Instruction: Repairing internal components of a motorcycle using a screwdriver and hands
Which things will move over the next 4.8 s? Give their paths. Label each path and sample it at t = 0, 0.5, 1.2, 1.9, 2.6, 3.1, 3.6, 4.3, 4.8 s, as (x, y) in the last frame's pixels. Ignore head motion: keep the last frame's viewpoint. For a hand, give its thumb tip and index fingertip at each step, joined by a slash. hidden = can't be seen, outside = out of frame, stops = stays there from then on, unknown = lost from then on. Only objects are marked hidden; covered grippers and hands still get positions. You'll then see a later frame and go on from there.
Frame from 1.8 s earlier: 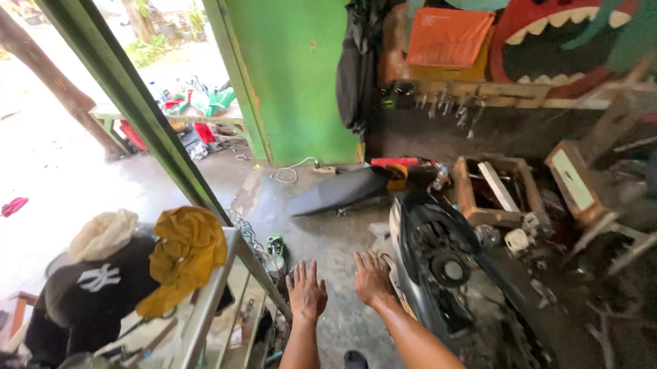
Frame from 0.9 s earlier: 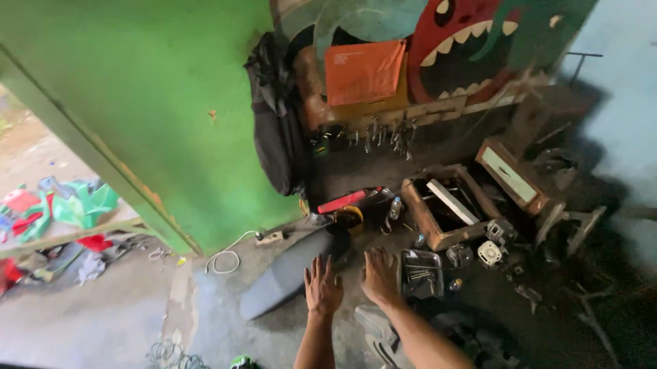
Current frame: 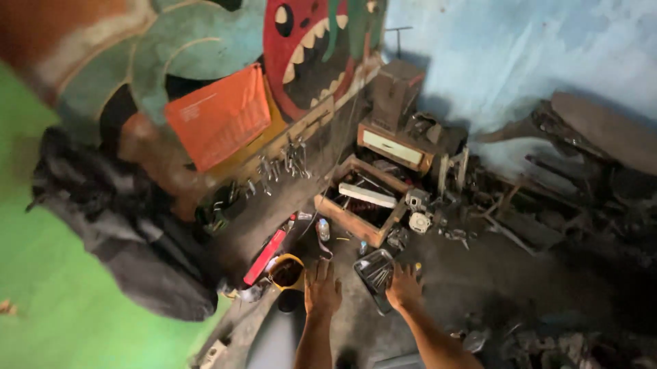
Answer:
screwdriver with blue and red handle: hidden (391, 279) (391, 279) (391, 279) (391, 279) (387, 265) (387, 257) stops
left hand: (339, 283)/(332, 261) (357, 262)/(356, 246) (387, 260)/(391, 248) (384, 295)/(390, 281) (386, 283)/(391, 271) (385, 283)/(390, 276) (384, 279)/(385, 275) stops
right hand: (389, 279)/(395, 264) (404, 277)/(413, 269) (413, 285)/(426, 275) (403, 306)/(407, 299) (394, 320)/(407, 312) (396, 292)/(394, 285) (398, 300)/(398, 290) (406, 298)/(409, 293) (416, 295)/(410, 298)

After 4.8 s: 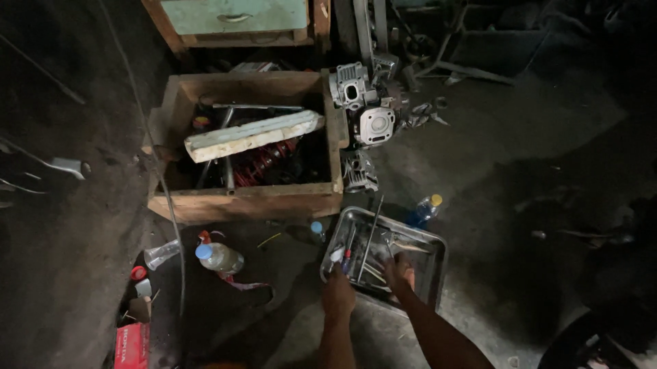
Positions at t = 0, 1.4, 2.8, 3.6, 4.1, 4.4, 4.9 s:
small silver open-end wrench: (389, 246) (542, 230) hidden outside outside outside outside
left hand: (345, 280)/(337, 263) (438, 290)/(431, 244) unknown
right hand: (391, 255)/(386, 263) (542, 255)/(552, 242) unknown

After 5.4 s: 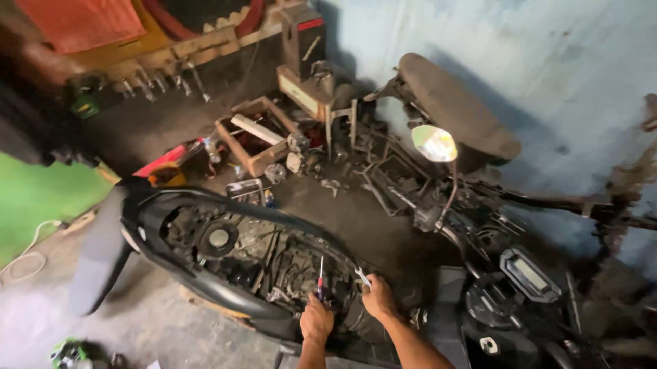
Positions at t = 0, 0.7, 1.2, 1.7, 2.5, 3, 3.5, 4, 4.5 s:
screwdriver with blue and red handle: (320, 282) (337, 306) (326, 318) (348, 335) (310, 318) (294, 318) (304, 303) (291, 305) (278, 309)
small silver open-end wrench: (362, 277) (355, 296) (359, 314) (369, 343) hidden hidden hidden hidden hidden
left hand: (328, 306)/(311, 295) (347, 326)/(333, 324) (337, 335)/(328, 331) (357, 348)/(348, 341) (322, 324)/(315, 317) (287, 330)/(283, 320) (287, 312)/(290, 309) (291, 304)/(284, 305) (277, 308)/(274, 307)
right hand: (364, 286)/(365, 280) (351, 303)/(352, 309) (354, 313)/(354, 312) (359, 346)/(367, 357) (327, 324)/(322, 319) (304, 319)/(304, 312) (309, 303)/(307, 294) (290, 312)/(284, 303) (278, 314)/(271, 304)

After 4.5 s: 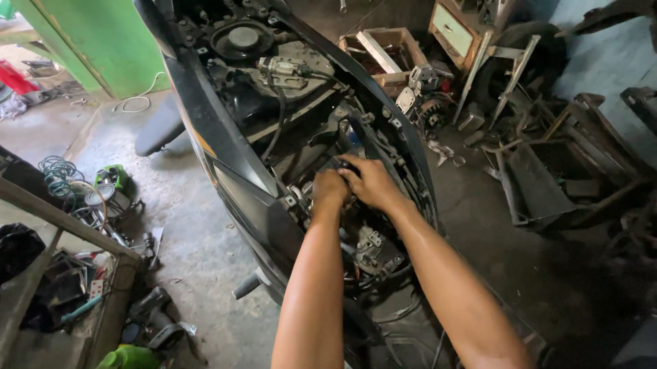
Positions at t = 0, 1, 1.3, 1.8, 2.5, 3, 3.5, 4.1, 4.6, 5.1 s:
left hand: (340, 182)/(338, 184) (303, 130)/(298, 116) (306, 143)/(299, 119) (307, 147)/(298, 123) (307, 152)/(300, 126) (304, 146)/(301, 127) (310, 143)/(299, 103) (324, 138)/(311, 109) (322, 137)/(310, 108) (314, 142)/(299, 110)
right hand: (340, 169)/(338, 157) (331, 187)/(348, 188) (340, 185)/(356, 183) (343, 193)/(353, 195) (336, 197)/(350, 202) (346, 187)/(346, 195) (361, 217)/(355, 222) (366, 235)/(365, 241) (360, 247)/(364, 249) (346, 228)/(353, 228)

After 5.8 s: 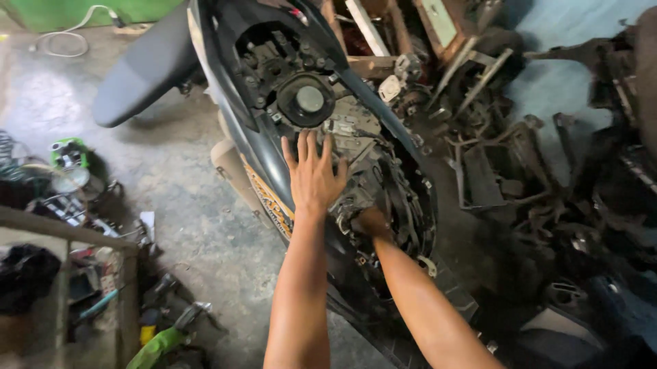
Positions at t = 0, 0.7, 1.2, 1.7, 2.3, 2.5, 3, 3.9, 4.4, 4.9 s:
left hand: (343, 160)/(328, 136) (332, 169)/(304, 143) (337, 169)/(307, 142) stops
right hand: (359, 214)/(369, 209) (362, 182)/(370, 183) (360, 182)/(370, 184) (361, 178)/(363, 183) (359, 191)/(360, 189) (359, 190)/(367, 190) (361, 191)/(365, 193) (359, 183)/(361, 189) stops

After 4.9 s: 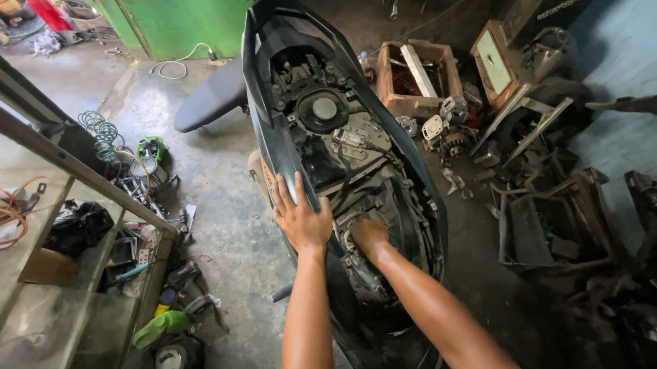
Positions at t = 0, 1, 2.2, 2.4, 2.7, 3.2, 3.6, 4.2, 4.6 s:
left hand: (320, 202)/(298, 174) (322, 199)/(301, 170) (322, 195)/(301, 169) (323, 193)/(302, 168) (320, 188)/(299, 168) (315, 190)/(302, 184) (319, 200)/(299, 177) stops
right hand: (355, 225)/(363, 229) (356, 221)/(352, 216) (347, 220)/(355, 223) (353, 215)/(359, 218) (348, 207)/(352, 212) (354, 203)/(357, 209) (341, 197)/(342, 192) (342, 190)/(348, 182) (338, 191)/(336, 189)

